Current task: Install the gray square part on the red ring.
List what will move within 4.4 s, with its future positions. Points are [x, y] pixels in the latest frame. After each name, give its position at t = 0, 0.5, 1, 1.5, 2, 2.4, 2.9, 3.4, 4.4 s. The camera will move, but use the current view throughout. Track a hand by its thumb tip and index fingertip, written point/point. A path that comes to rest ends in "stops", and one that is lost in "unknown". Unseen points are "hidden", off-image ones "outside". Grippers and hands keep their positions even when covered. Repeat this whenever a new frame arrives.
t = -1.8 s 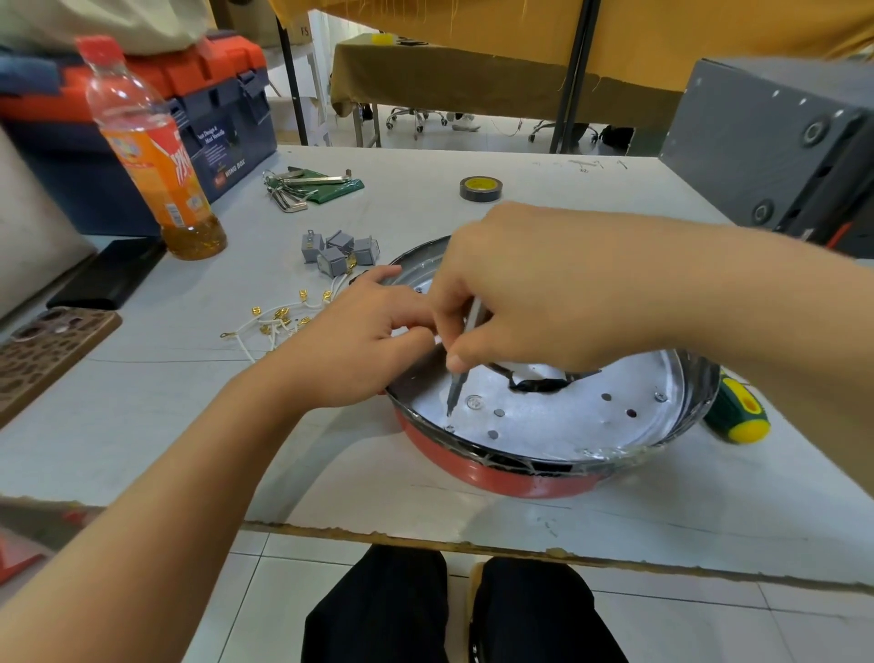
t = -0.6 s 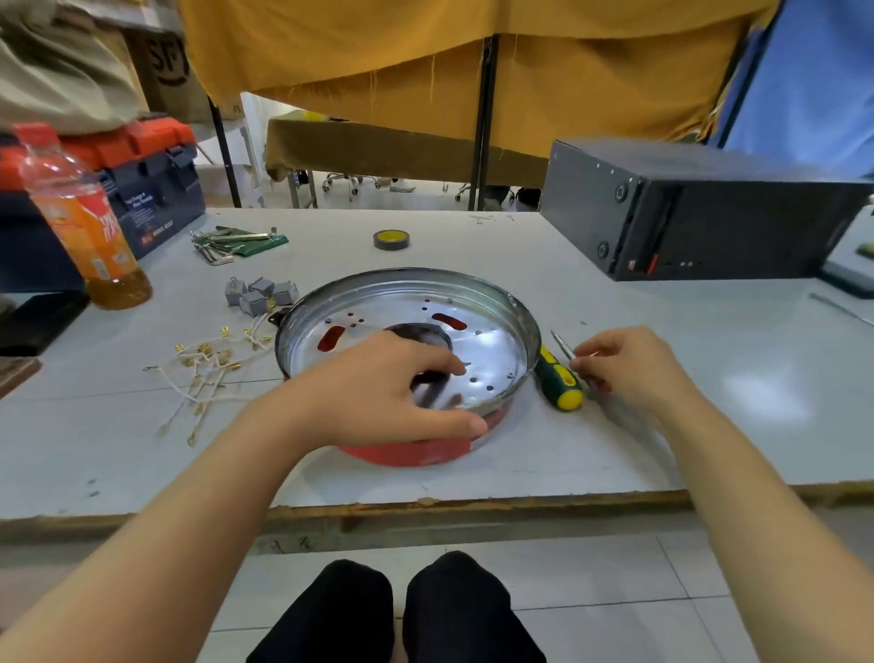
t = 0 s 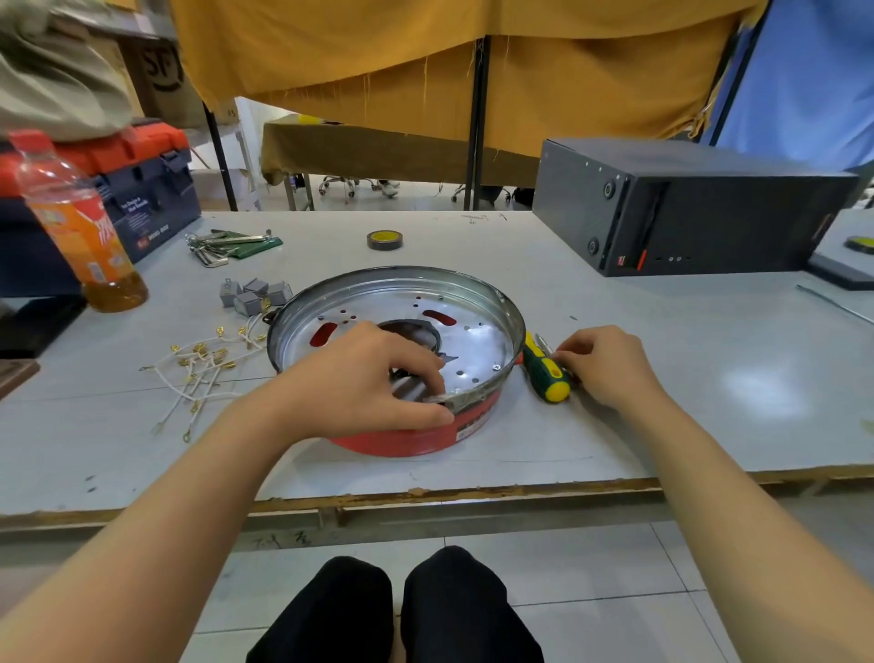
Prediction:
red ring with metal disc base: [396, 355] [384, 315] [383, 280] [405, 355] [399, 382] [408, 388] [407, 388] [412, 384] [421, 371]
left hand: [460, 413]/[449, 399] [395, 273]/[404, 283] [263, 171]/[288, 188] [310, 269]/[313, 305] [304, 295]/[302, 333] [303, 315]/[305, 342] [302, 317]/[320, 308] [225, 318]/[235, 309] [253, 304]/[252, 290]
right hand: [559, 347]/[556, 351] [511, 297]/[503, 284] [487, 245]/[478, 215] [473, 270]/[467, 302] [466, 296]/[457, 311] [458, 287]/[451, 298] [456, 288]/[451, 297] [430, 316]/[445, 301] [433, 296]/[436, 257]

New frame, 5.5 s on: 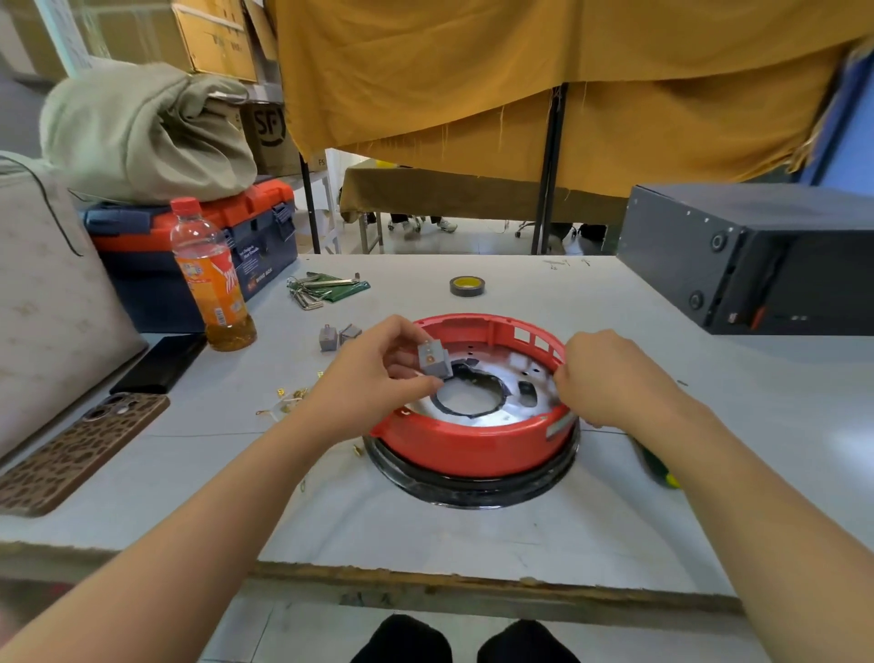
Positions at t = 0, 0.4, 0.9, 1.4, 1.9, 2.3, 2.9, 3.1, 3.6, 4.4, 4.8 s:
red ring with metal disc base: [474, 406] [483, 408] [492, 399] [480, 382] [499, 385] [495, 386] [489, 381] [491, 380] [490, 381] [484, 375] [485, 373]
gray square switch: [434, 360] [435, 349] [407, 355] [424, 394] [457, 411] [450, 416] [476, 425] [501, 427] [495, 412] [481, 406] [484, 405]
left hand: [441, 381]/[434, 347] [440, 368]/[439, 330] [417, 371]/[419, 336] [442, 413]/[448, 363] [471, 431]/[469, 386] [460, 440]/[463, 393] [477, 438]/[489, 395] [496, 443]/[500, 401] [494, 430]/[491, 402] [475, 420]/[470, 407] [477, 416]/[470, 408]
right hand: [568, 367]/[581, 376] [577, 429]/[557, 404] [521, 431]/[527, 411] [505, 420]/[496, 374] [527, 405]/[514, 402] [516, 395]/[511, 402] [517, 381]/[499, 378] [527, 403]/[505, 382] [495, 422]/[499, 397] [484, 413]/[482, 388] [484, 408]/[483, 374]

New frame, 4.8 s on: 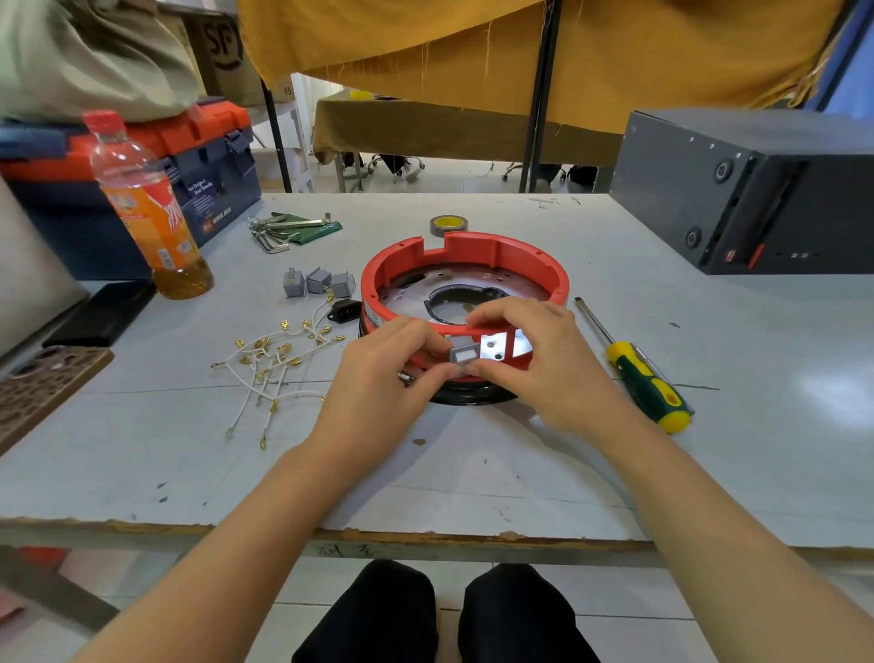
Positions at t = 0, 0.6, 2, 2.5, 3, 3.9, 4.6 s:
red ring with metal disc base: [464, 314] [465, 314] [465, 316] [470, 316] [468, 302] [465, 277] [463, 277]
gray square switch: [464, 351] [463, 352] [462, 344] [443, 305] stops
gray square switch: [343, 284] [343, 284] [343, 284] [343, 284] [344, 284] [416, 272] [471, 307]
left hand: [455, 363]/[447, 354] [449, 360]/[446, 351] [456, 350]/[449, 321] [358, 314]/[366, 284] [335, 275]/[354, 263] [421, 287]/[419, 251] [464, 323]/[470, 290]
right hand: [463, 354]/[462, 316] [467, 356]/[468, 331] [462, 348]/[474, 330] [479, 335]/[477, 323] [471, 321]/[469, 314] [483, 284]/[463, 271] [469, 317]/[476, 294]

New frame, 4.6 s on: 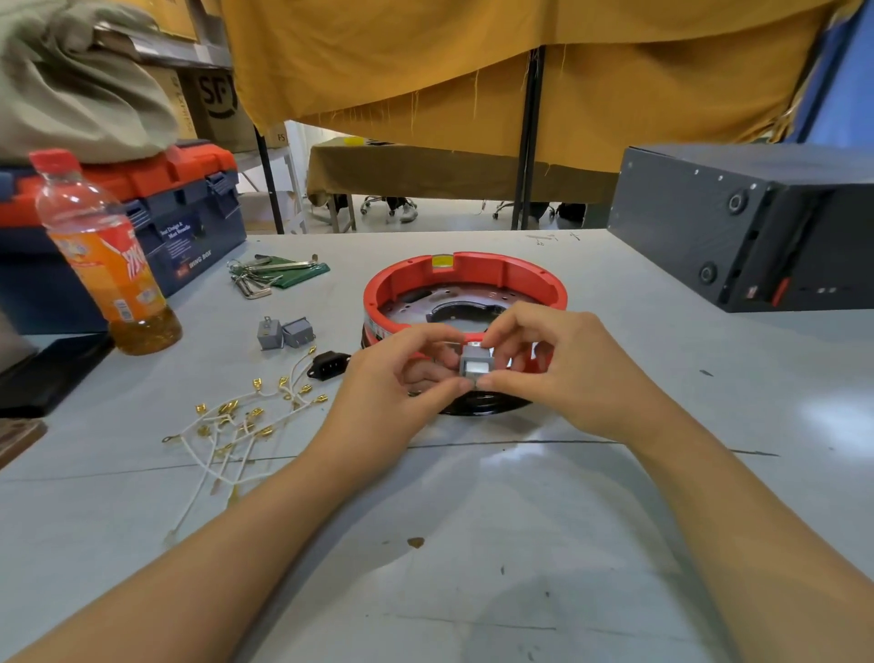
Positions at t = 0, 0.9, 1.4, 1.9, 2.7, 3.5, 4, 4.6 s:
gray square switch: [475, 362] [484, 361] [485, 351] [485, 353] [459, 344] stops
gray square switch: [298, 332] [298, 332] [298, 332] [298, 332] [298, 332] [304, 332] [317, 316] [395, 305]
left hand: [467, 382]/[474, 344] [477, 372]/[463, 361] [488, 363]/[475, 327] [483, 357]/[475, 323] [447, 343]/[454, 320] [291, 330]/[311, 304] [339, 313]/[329, 281] [389, 303]/[417, 273]
right hand: [473, 376]/[481, 348] [486, 361]/[490, 348] [483, 354]/[484, 313] [481, 355]/[485, 319] [509, 332]/[501, 320] [498, 330]/[487, 319] [508, 330]/[500, 320] [498, 325]/[499, 313]

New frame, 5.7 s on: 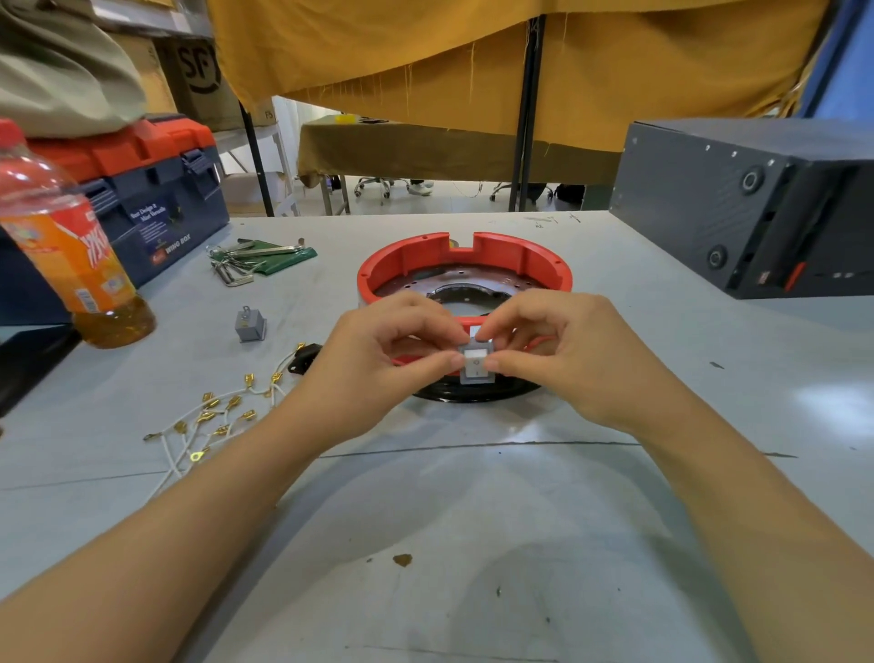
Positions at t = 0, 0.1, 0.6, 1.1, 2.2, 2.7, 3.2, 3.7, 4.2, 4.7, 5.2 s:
gray square switch: [477, 362] [478, 362] [490, 347] [490, 343] [484, 336] [483, 335] [483, 336] [481, 335] [445, 346] stops
left hand: [459, 355]/[468, 338] [462, 356]/[470, 338] [475, 359]/[468, 342] [476, 347]/[470, 331] [480, 338]/[465, 308] [480, 342]/[463, 308] [472, 341]/[459, 311] [476, 335]/[460, 312] [440, 329]/[450, 300] [276, 321]/[284, 297] [285, 327]/[269, 309]
right hand: [481, 361]/[474, 339] [482, 362]/[483, 346] [495, 357]/[493, 336] [498, 347]/[501, 332] [484, 332]/[484, 301] [486, 336]/[485, 303] [488, 337]/[490, 300] [489, 332]/[493, 304] [509, 317]/[495, 298] [479, 321]/[468, 314] [499, 320]/[484, 313]

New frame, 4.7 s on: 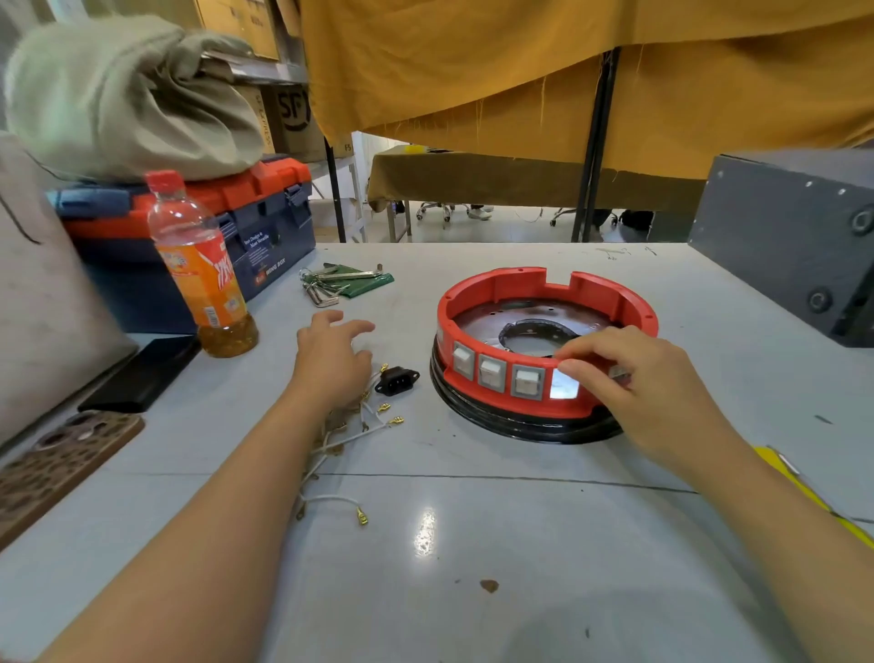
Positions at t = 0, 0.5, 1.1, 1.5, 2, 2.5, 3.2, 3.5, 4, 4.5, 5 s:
gray square switch: [354, 347] [353, 346] [446, 326] [483, 324] [599, 394] [607, 395] [596, 393] [591, 393] [586, 391] [581, 389] [580, 385]
left hand: [364, 342]/[371, 321] [371, 349]/[357, 331] [450, 345]/[455, 306] [485, 339]/[486, 302] [580, 401]/[580, 369] [582, 398]/[570, 370] [578, 396]/[566, 353] [567, 397]/[563, 348] [566, 392]/[562, 351] [553, 384]/[550, 343] [550, 383]/[547, 353]
right hand: [564, 357]/[551, 349] [583, 357]/[567, 349] [584, 354]/[567, 346] [582, 356]/[569, 341] [597, 379]/[594, 360] [578, 399]/[601, 382] [577, 396]/[587, 379] [577, 399]/[583, 381] [576, 389]/[574, 346] [571, 389]/[565, 340] [575, 381]/[573, 346]

